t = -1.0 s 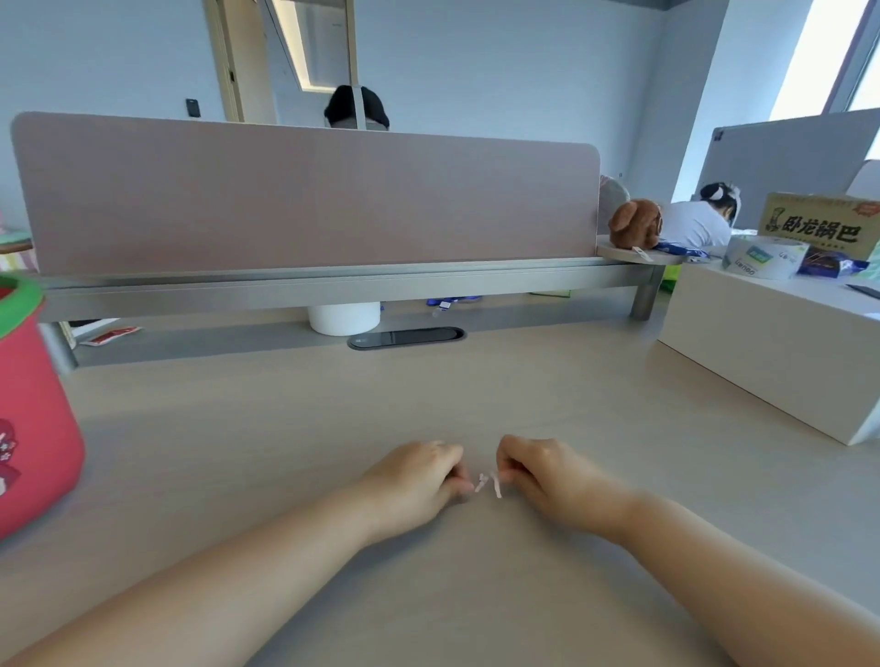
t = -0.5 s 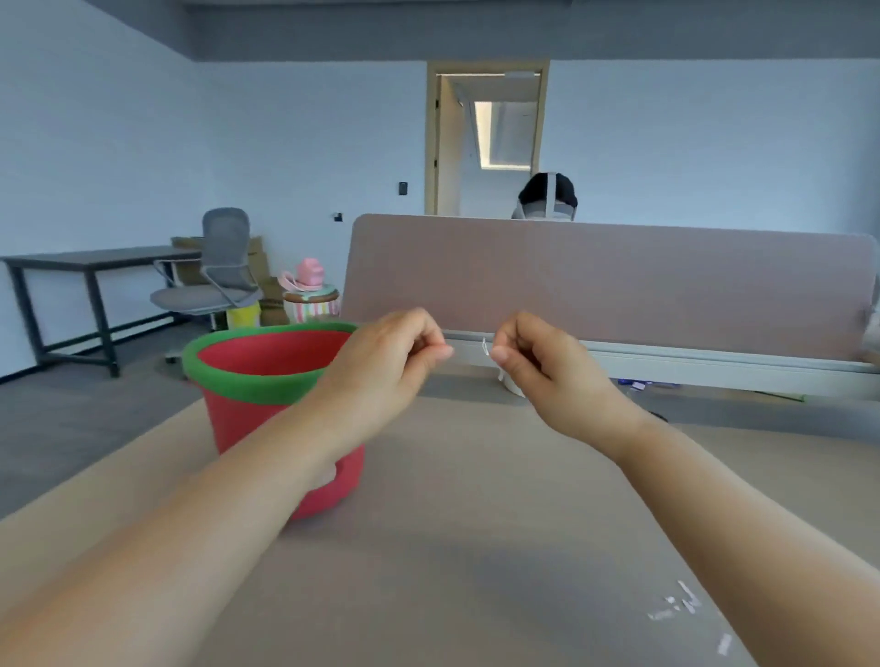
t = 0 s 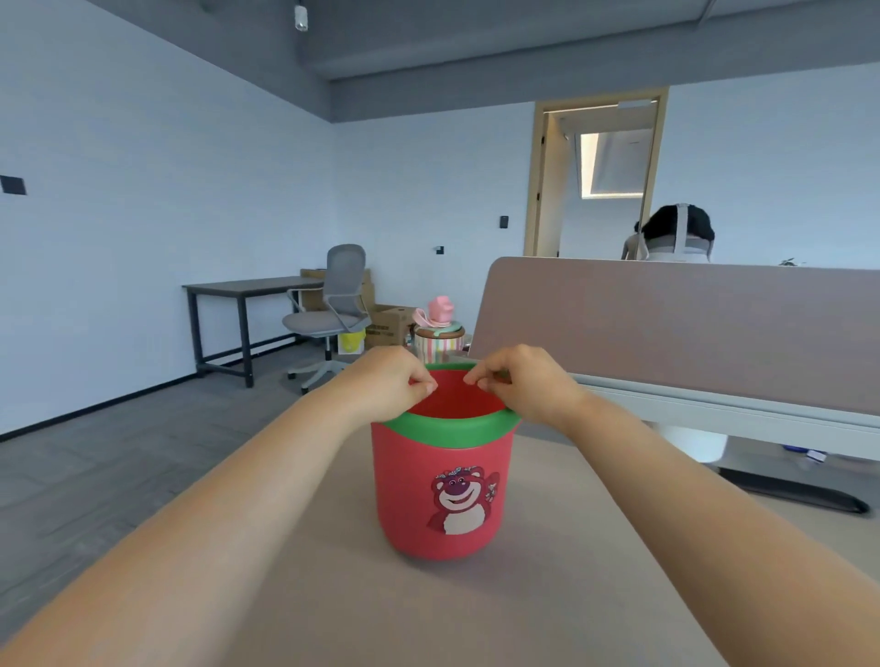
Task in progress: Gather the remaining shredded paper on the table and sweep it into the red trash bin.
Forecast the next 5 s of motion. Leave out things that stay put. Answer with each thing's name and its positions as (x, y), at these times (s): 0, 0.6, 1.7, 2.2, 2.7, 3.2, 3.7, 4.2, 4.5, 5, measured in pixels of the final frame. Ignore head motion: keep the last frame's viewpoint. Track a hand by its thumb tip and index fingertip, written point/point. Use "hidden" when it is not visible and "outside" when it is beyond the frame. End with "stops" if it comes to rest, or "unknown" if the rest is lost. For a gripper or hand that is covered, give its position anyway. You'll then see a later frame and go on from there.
white shredded paper scraps: hidden hidden outside outside outside outside outside outside outside (807, 623)
left hand: (435, 384)/(441, 385) (503, 370)/(503, 375) outside outside outside outside outside outside outside outside
right hand: (480, 380)/(465, 380) (544, 380)/(539, 377) outside outside outside outside outside outside outside outside

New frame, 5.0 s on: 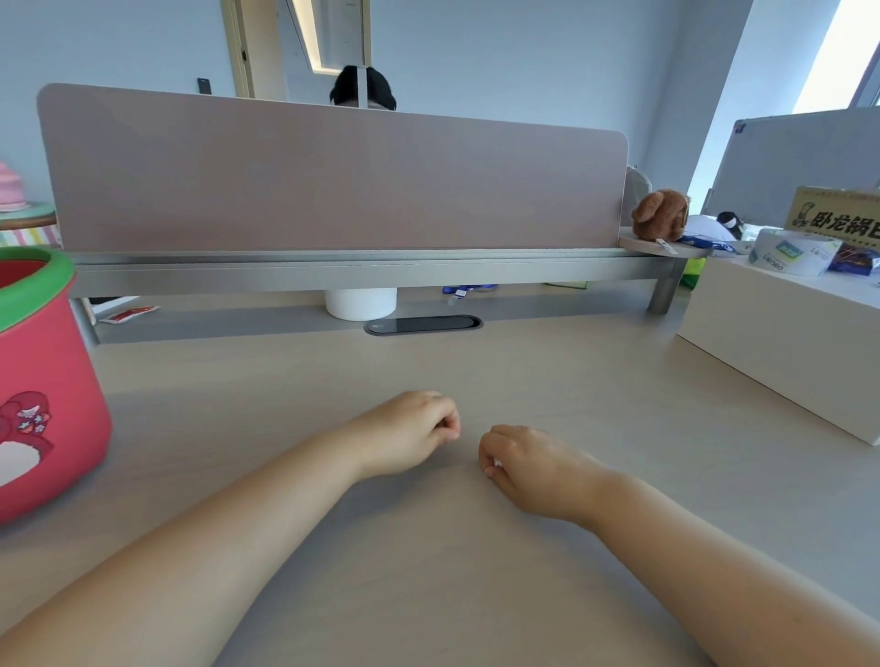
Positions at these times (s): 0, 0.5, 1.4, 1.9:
white shredded paper scraps: (403, 418) (277, 342) hidden hidden
left hand: (454, 427)/(455, 435) (239, 322)/(237, 332) outside outside
right hand: (485, 454)/(482, 457) (286, 330)/(279, 345) outside outside

